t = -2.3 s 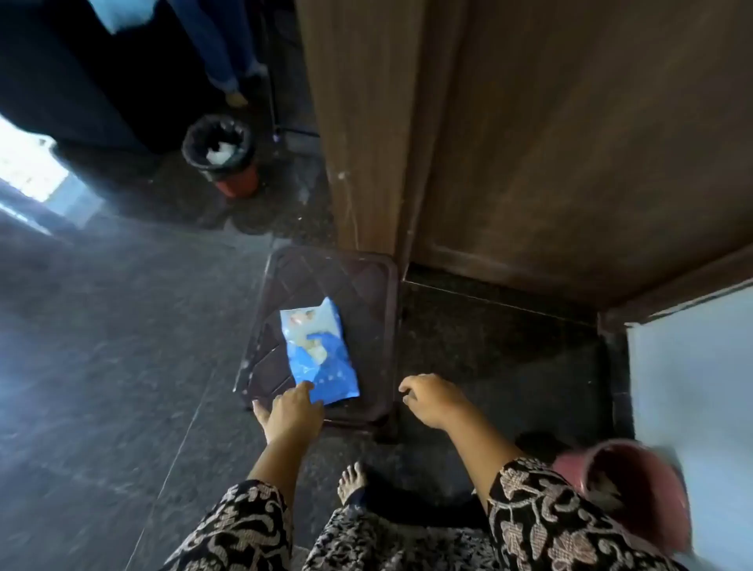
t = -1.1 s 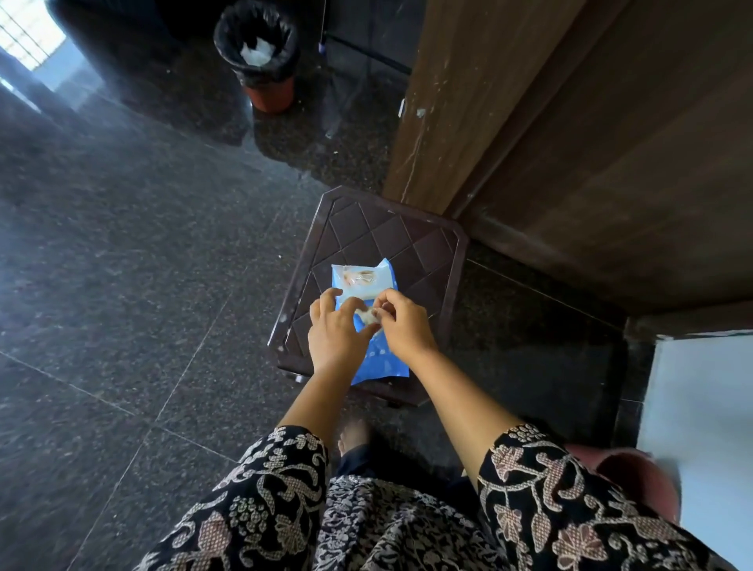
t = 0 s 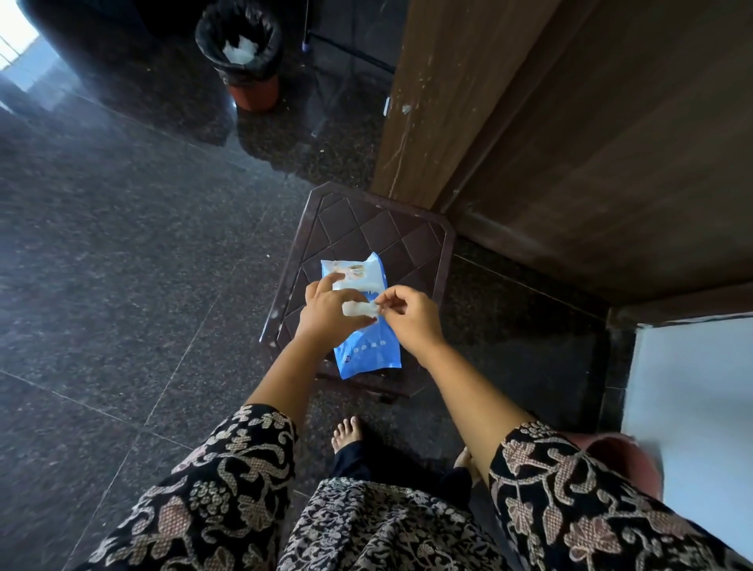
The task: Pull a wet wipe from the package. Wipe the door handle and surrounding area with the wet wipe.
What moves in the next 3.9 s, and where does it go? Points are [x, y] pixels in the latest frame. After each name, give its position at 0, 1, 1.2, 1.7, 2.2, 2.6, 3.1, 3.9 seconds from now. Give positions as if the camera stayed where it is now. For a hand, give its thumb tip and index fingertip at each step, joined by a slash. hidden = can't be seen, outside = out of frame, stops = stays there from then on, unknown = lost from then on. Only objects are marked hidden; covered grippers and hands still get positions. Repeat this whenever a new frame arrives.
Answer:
white wet wipe: [361, 310] [375, 299] [371, 306] [374, 290] [446, 259] [510, 273] [679, 312] outside
left hand: [371, 319]/[362, 297] [378, 320]/[359, 281] [375, 313]/[348, 307] [366, 299]/[351, 302] [345, 313]/[340, 309] [356, 322]/[352, 290] [708, 291]/[702, 302] outside
right hand: [380, 307]/[377, 302] [396, 308]/[384, 290] [398, 314]/[391, 299] [400, 277]/[387, 291] [477, 249]/[463, 249] [548, 268]/[526, 258] [716, 284]/[691, 273] outside

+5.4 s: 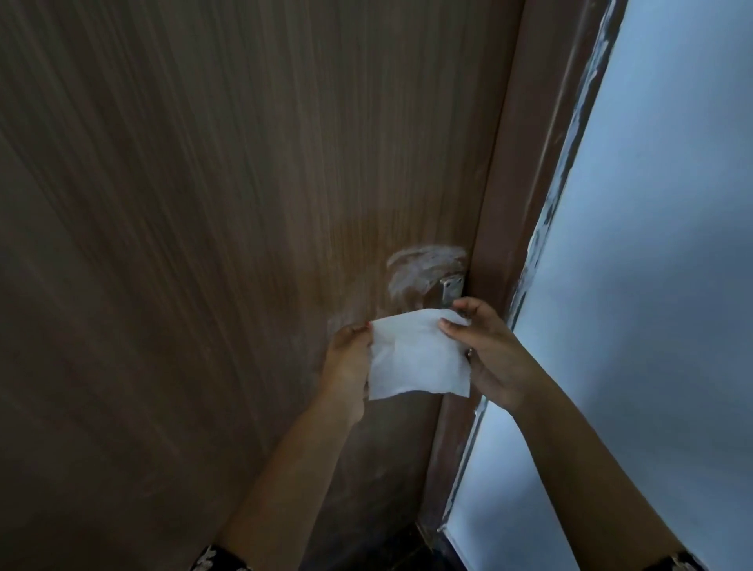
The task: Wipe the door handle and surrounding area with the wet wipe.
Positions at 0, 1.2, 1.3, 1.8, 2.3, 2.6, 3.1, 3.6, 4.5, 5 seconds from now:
white wet wipe: [418, 353] [461, 315] [468, 315] [447, 284] [443, 285] [451, 280] [441, 304] [451, 298] [456, 300] [447, 310]
left hand: [368, 320]/[375, 326] [488, 313]/[477, 344] [488, 320]/[482, 329] [371, 245]/[363, 218] [362, 212]/[360, 166] stops
right hand: [440, 322]/[445, 309] [461, 329]/[455, 311] [467, 323]/[460, 306] [454, 310]/[450, 285] [452, 323]/[449, 287] [450, 330]/[447, 290] [443, 315]/[442, 302] [449, 303]/[453, 290] [456, 299]/[453, 293] [453, 319]/[442, 308]

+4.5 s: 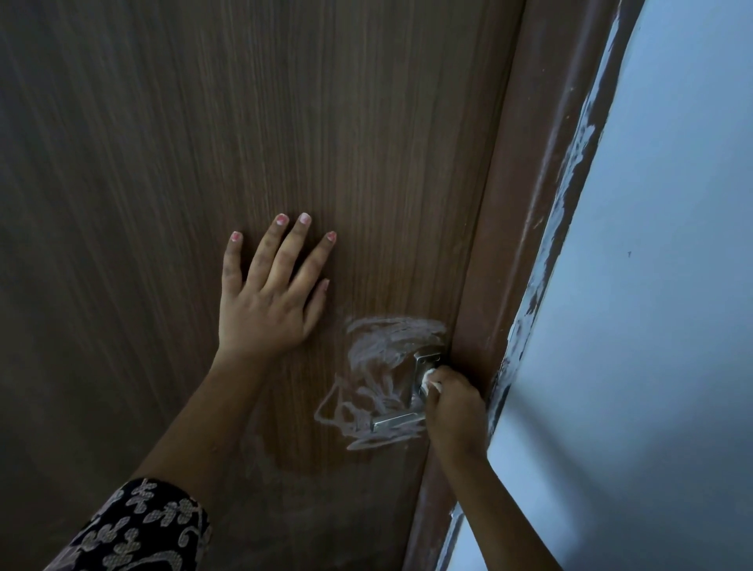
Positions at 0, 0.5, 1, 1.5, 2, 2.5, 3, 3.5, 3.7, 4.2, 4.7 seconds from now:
white wet wipe: [429, 380] [418, 390] [403, 418] [423, 413] [427, 408] [393, 407] [410, 413] [427, 417] [435, 423] [433, 429] [436, 423]
left hand: [322, 275]/[323, 230] [321, 275]/[322, 230] [321, 276]/[320, 230] [322, 275]/[320, 231] [320, 274]/[320, 231] [321, 275]/[319, 230] [319, 276]/[319, 232] [319, 275]/[319, 231] [319, 278]/[319, 234] [318, 281]/[319, 238] [318, 290]/[327, 251]
right hand: [429, 379]/[430, 371] [422, 402]/[414, 386] [403, 432]/[396, 411] [429, 430]/[415, 405] [418, 407]/[412, 410] [382, 451]/[379, 425] [381, 439]/[354, 414] [431, 456]/[426, 409] [435, 419]/[442, 391] [442, 419]/[447, 402] [437, 413]/[444, 390]

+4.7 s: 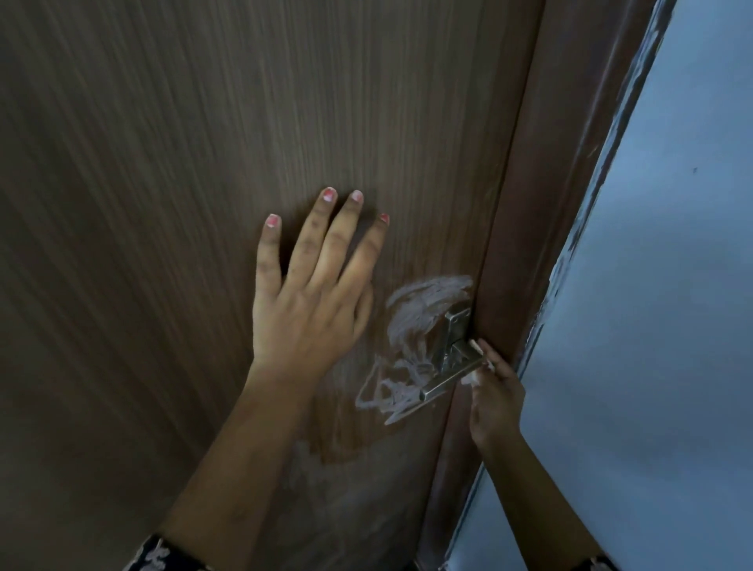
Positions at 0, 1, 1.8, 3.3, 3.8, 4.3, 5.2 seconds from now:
white wet wipe: [473, 374] [465, 342] [449, 365] [443, 377] [454, 365] [439, 381] [438, 374]
left hand: [361, 264]/[371, 214] [373, 277]/[379, 229] [380, 279]/[383, 236] stops
right hand: [470, 365]/[474, 341] [463, 334]/[464, 370] [448, 374]/[451, 357] [450, 383]/[454, 371] [464, 363]/[469, 348] [451, 387]/[455, 377] [437, 379]/[440, 370]

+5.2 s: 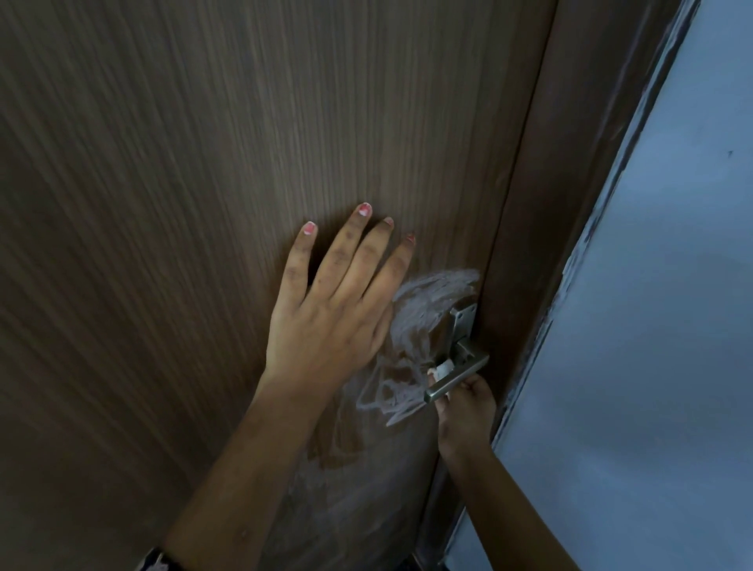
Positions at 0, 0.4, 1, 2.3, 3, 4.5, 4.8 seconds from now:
white wet wipe: [441, 372] [508, 367] [471, 294] [471, 293] [412, 300] [414, 337] [436, 316]
left hand: [386, 278]/[394, 229] [386, 277]/[394, 228] [383, 277]/[391, 229] [385, 280]/[388, 238] [355, 268]/[368, 219] [338, 285]/[353, 229] [339, 290]/[354, 235]
right hand: [441, 378]/[444, 368] [519, 372]/[522, 355] [491, 294]/[493, 276] [490, 294]/[483, 280] [433, 303]/[419, 294] [423, 346]/[412, 334] [447, 318]/[441, 309]

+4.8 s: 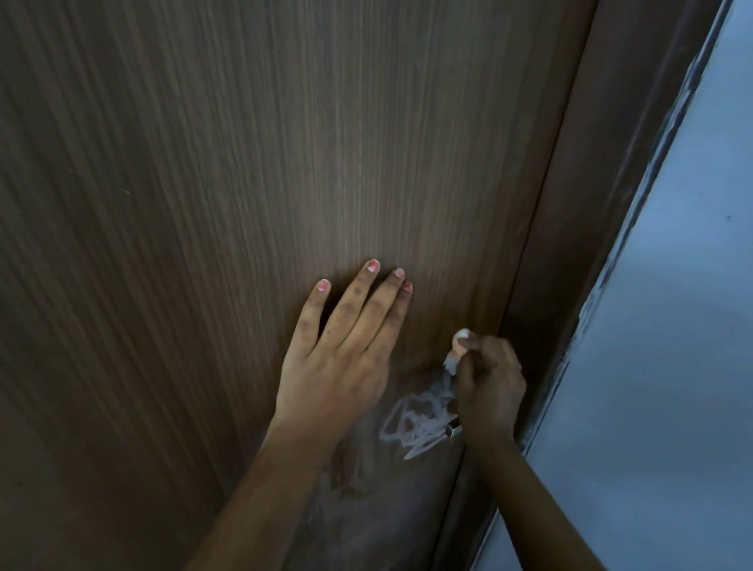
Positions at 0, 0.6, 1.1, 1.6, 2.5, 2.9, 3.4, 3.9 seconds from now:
white wet wipe: [458, 351] [450, 374] [447, 377] [457, 366] [465, 361] [464, 365] [470, 342] [401, 350]
left hand: [376, 322]/[392, 274] [380, 334]/[395, 284] [383, 346]/[398, 297] [384, 346]/[400, 299] [384, 347]/[401, 300] [382, 348]/[398, 301] [370, 357]/[389, 311] [294, 404]/[307, 346]
right hand: [468, 353]/[462, 344] [454, 373]/[448, 369] [451, 375]/[447, 371] [467, 365]/[462, 355] [477, 359]/[473, 353] [477, 363]/[472, 358] [488, 342]/[476, 329] [412, 356]/[408, 339]

